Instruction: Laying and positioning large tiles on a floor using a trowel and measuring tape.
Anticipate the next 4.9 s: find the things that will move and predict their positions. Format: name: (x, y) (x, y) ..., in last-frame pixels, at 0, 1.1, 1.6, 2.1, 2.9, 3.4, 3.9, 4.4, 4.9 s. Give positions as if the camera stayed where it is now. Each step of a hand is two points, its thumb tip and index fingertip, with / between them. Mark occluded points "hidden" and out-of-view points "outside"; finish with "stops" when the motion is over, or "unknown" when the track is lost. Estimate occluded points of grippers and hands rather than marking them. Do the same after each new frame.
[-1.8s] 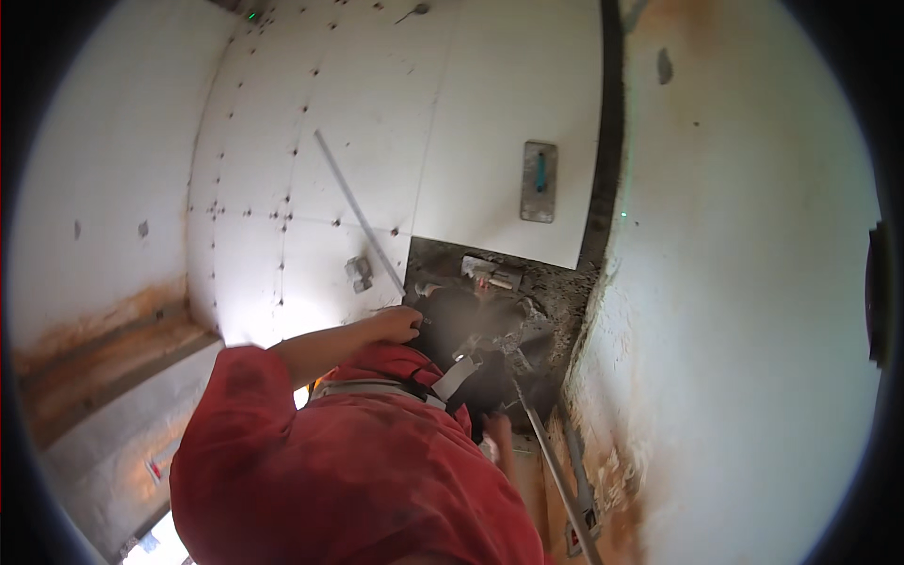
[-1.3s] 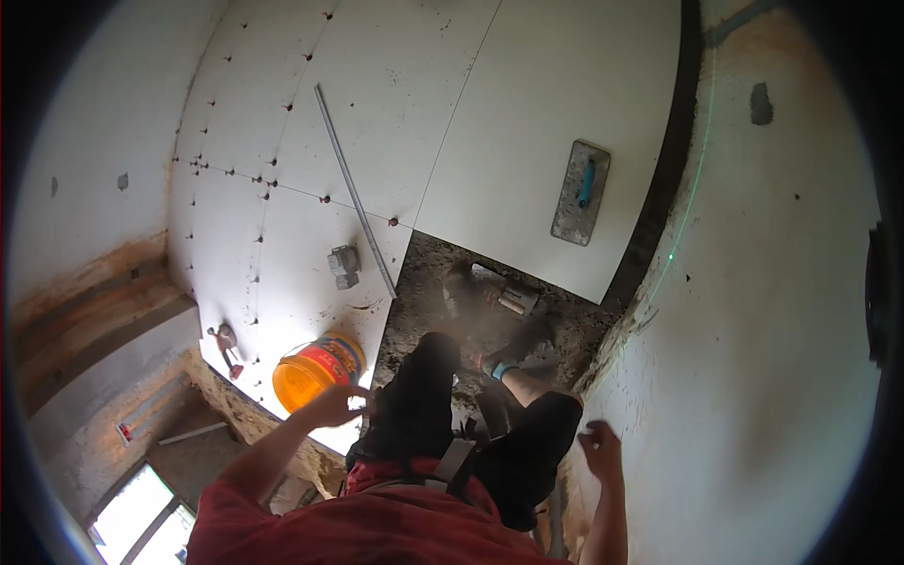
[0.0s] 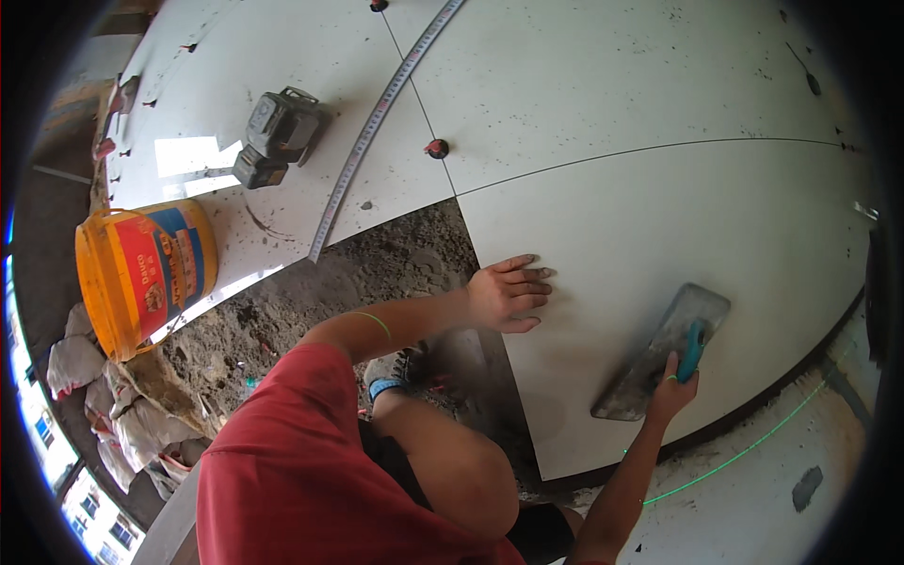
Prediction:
rectangular trowel with teal handle: (664, 352) (640, 367) (654, 353) (712, 360) (718, 321) (761, 334) (791, 323) (783, 331) (683, 347)
left hand: (534, 316)/(542, 300) (546, 314)/(563, 294) (669, 231)/(687, 197) (755, 186)/(752, 146) (785, 268)/(791, 235) (784, 271)/(792, 240) unknown
right hand: (671, 360)/(677, 368) (665, 368)/(659, 379) (688, 356)/(682, 364) (753, 357)/(749, 363) (772, 330)/(768, 339) (796, 341)/(794, 346) (819, 332)/(817, 336) (816, 325)/(810, 328) (734, 355)/(730, 362)

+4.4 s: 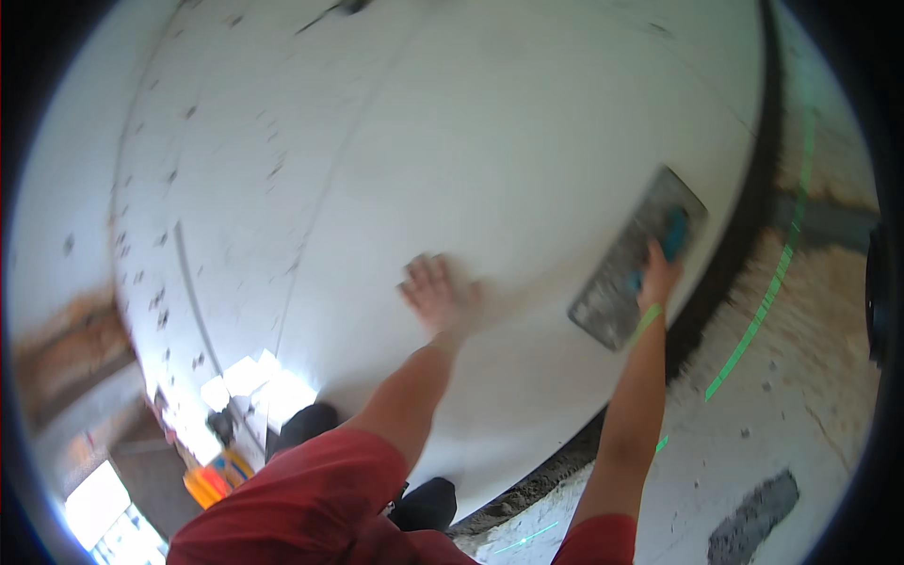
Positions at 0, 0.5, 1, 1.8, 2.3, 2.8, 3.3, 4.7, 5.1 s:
rectangular trowel with teal handle: (637, 258) (444, 430) (421, 447) (384, 444) (370, 440) (355, 446) (419, 461) (476, 512) (455, 480)
left hand: (459, 287)/(421, 257) (439, 302)/(406, 266) (305, 430)/(277, 411) (302, 425)/(276, 404) (301, 420)/(275, 404) (300, 416)/(273, 402) (325, 425)/(306, 405) (412, 462)/(394, 427) (377, 457)/(373, 424)
right hand: (638, 236)/(645, 240) (452, 427)/(461, 430) (427, 448)/(435, 451) (381, 444)/(393, 447) (372, 449)/(385, 452) (352, 454)/(366, 453) (415, 453)/(422, 455) (465, 509)/(476, 507) (459, 479)/(465, 482)

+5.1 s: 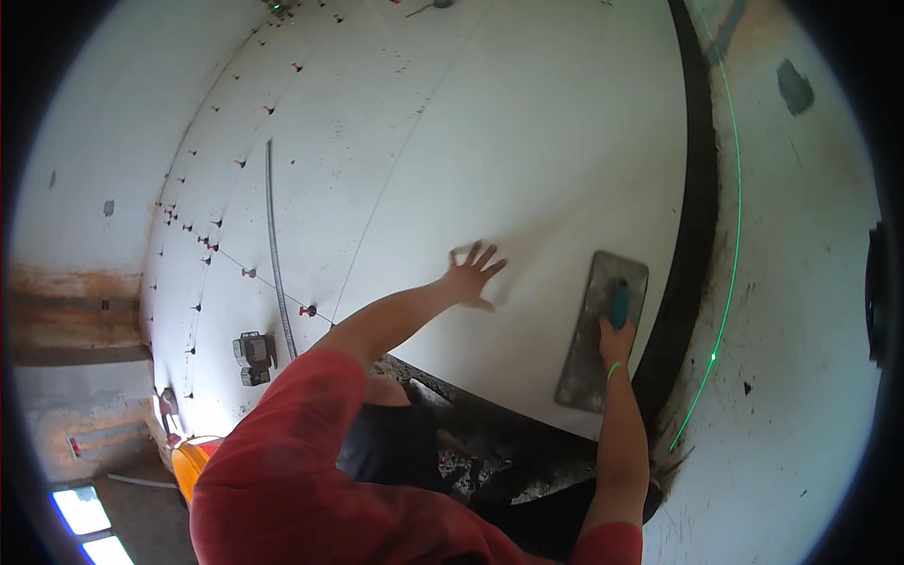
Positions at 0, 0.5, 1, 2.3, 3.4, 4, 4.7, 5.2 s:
rectangular trowel with teal handle: (602, 331) (515, 317) (485, 280) (488, 253) (509, 232) (535, 245) stops
left hand: (498, 316)/(498, 260) (407, 290)/(364, 277) unknown
right hand: (607, 322)/(613, 330) (510, 324)/(526, 321) (480, 300)/(494, 297) (479, 243)/(492, 245) (486, 254)/(502, 245) (534, 236)/(552, 235) (543, 123)/(556, 105) (546, 122)/(560, 105)

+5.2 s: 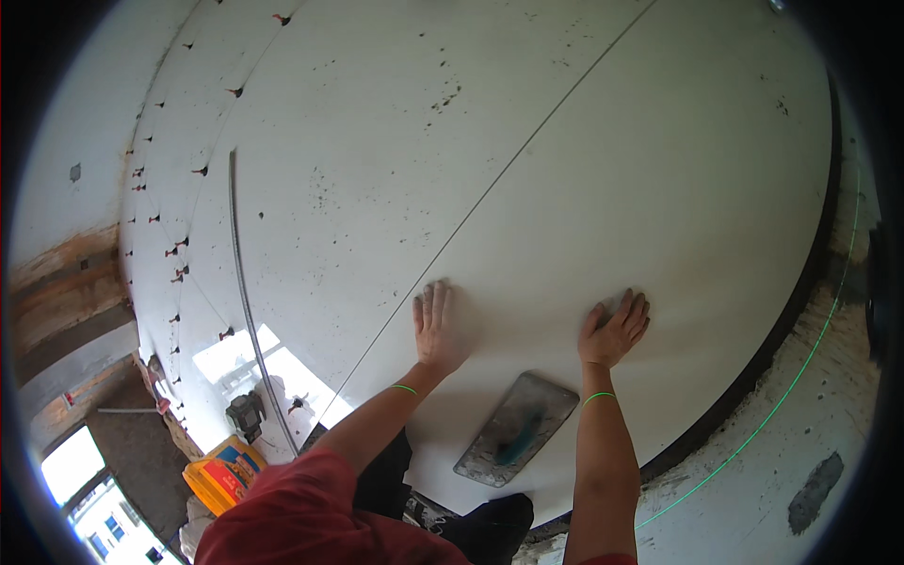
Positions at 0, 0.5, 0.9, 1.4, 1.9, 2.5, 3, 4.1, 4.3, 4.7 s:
rectangular trowel with teal handle: (517, 428) (514, 426) (545, 414) (546, 382) (599, 436) (650, 417) (656, 397) (636, 414) (582, 441) (483, 446)
left hand: (474, 324)/(445, 285) (469, 303)/(431, 273) (466, 303)/(429, 272) (466, 301)/(430, 271) (568, 333)/(536, 308) (620, 346)/(599, 325) (618, 353)/(594, 332) (622, 351)/(595, 324) (555, 374)/(555, 333) (390, 388)/(360, 359)
right hand: (599, 306)/(631, 291) (496, 440)/(510, 441) (515, 417)/(529, 416) (526, 397)/(540, 396) (596, 439)/(602, 443) (645, 428)/(654, 425) (654, 412)/(654, 417) (647, 411)/(643, 417) (590, 441)/(588, 448) (477, 448)/(484, 453)

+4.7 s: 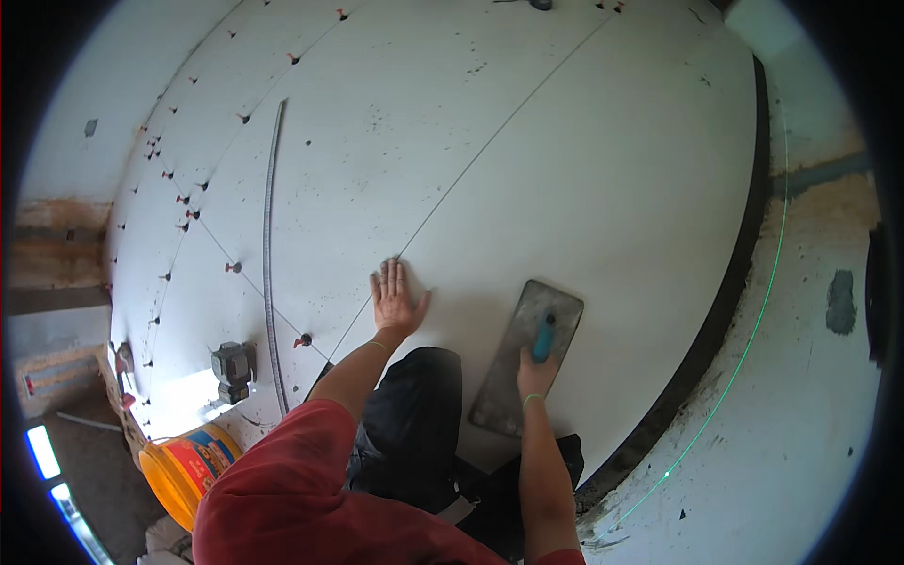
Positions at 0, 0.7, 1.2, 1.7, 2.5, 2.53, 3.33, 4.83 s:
rectangular trowel with teal handle: (527, 357) (535, 331) (528, 307) (517, 327) (526, 372) (518, 371) (518, 368) (580, 285)
left hand: (427, 294)/(398, 263) (434, 293)/(406, 261) (437, 286)/(408, 255) (391, 361)/(355, 335) (385, 382)/(344, 349) (384, 383)/(345, 347) (355, 366)/(365, 325) (493, 222)/(454, 198)
right hand: (524, 349)/(531, 359) (517, 341)/(527, 343) (534, 298)/(539, 300) (523, 305)/(529, 309) (523, 368)/(535, 375) (521, 367)/(533, 374) (518, 361)/(528, 368) (571, 292)/(581, 298)

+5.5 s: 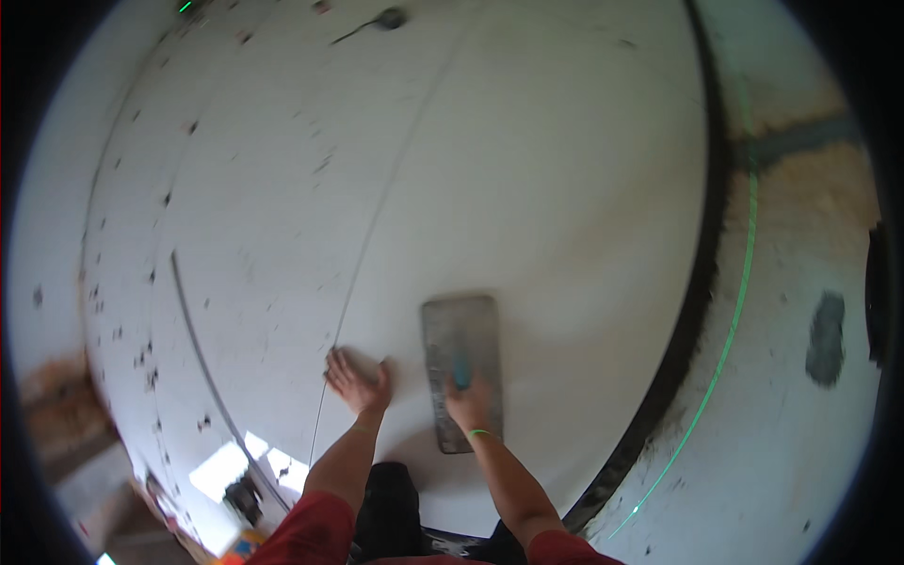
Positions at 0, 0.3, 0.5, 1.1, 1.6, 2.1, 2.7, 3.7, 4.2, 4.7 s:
rectangular trowel with teal handle: (462, 370) (516, 358) (596, 371) (658, 300) (629, 365) (588, 390) (594, 390) (522, 408) (471, 385) (471, 385)
left hand: (383, 365)/(340, 349) (388, 358)/(351, 345) (526, 309)/(493, 282) (576, 276)/(547, 250) (583, 269)/(552, 243) (572, 267)/(543, 244) (576, 269)/(555, 241) (380, 355)/(338, 341) (364, 397)/(325, 382) (348, 490)/(315, 472)
right hand: (451, 382)/(463, 386) (501, 354)/(512, 362) (589, 366)/(593, 375) (651, 305)/(655, 311) (615, 365)/(620, 372) (578, 395)/(583, 400) (578, 396)/(584, 401) (502, 421)/(513, 420) (537, 441)/(555, 425) (572, 556)/(575, 551)

